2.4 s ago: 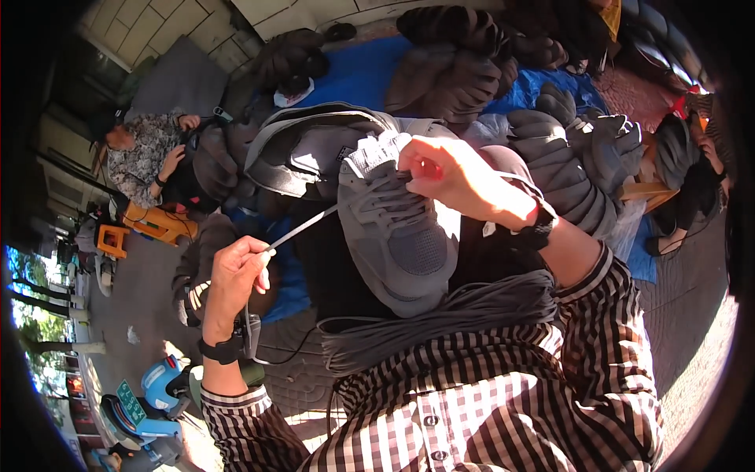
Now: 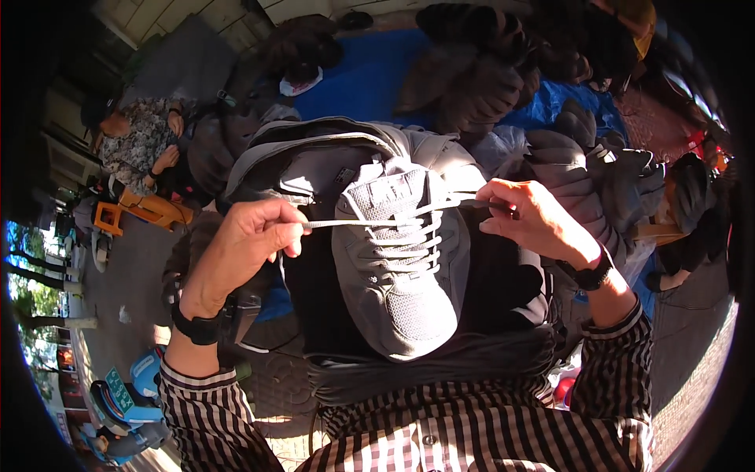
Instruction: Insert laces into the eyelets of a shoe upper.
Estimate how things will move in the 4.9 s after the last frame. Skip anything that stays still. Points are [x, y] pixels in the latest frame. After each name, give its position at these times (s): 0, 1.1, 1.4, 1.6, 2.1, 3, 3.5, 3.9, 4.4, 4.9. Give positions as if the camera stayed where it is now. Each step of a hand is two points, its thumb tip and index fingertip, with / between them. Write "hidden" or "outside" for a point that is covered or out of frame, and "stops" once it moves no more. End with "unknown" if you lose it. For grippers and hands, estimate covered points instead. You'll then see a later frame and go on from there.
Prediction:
left hand: [300, 229]/[305, 234] [303, 255]/[308, 267] [303, 294]/[309, 313] [289, 254]/[294, 272] [287, 255]/[290, 252] [283, 253]/[291, 231] [244, 279]/[243, 278] [256, 280]/[255, 284] [248, 276]/[250, 275] [249, 262]/[249, 261]
right hand: [487, 220]/[488, 209] [540, 204]/[537, 192] [545, 206]/[541, 196] [546, 202]/[542, 191] [571, 211]/[567, 200] [605, 202]/[600, 191] [498, 221]/[489, 207] [445, 194]/[451, 195] stops

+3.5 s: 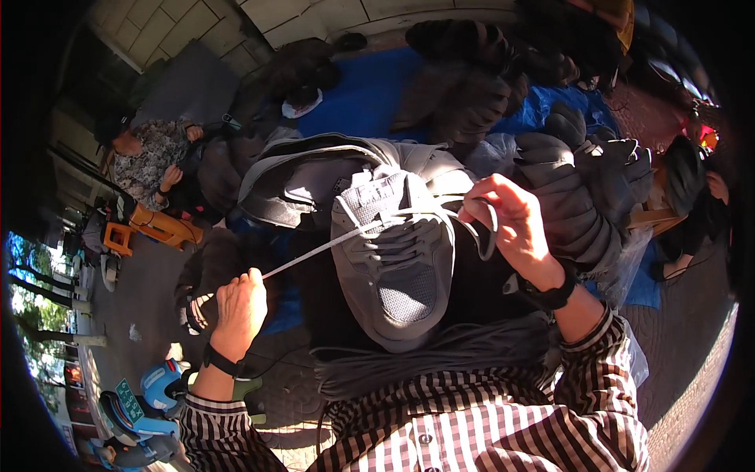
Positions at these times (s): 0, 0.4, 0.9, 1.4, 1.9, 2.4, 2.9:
left hand: [255, 285]/[254, 285] [266, 287]/[265, 292] [258, 285]/[260, 284] [259, 270]/[259, 269] [340, 230]/[341, 224] [341, 227]/[341, 226] [340, 223]/[340, 218]
right hand: [475, 214]/[469, 203] [430, 197]/[436, 197] [430, 196]/[433, 196] [425, 198]/[432, 197] [434, 196]/[438, 197] [433, 194]/[439, 196] [427, 200]/[428, 197]

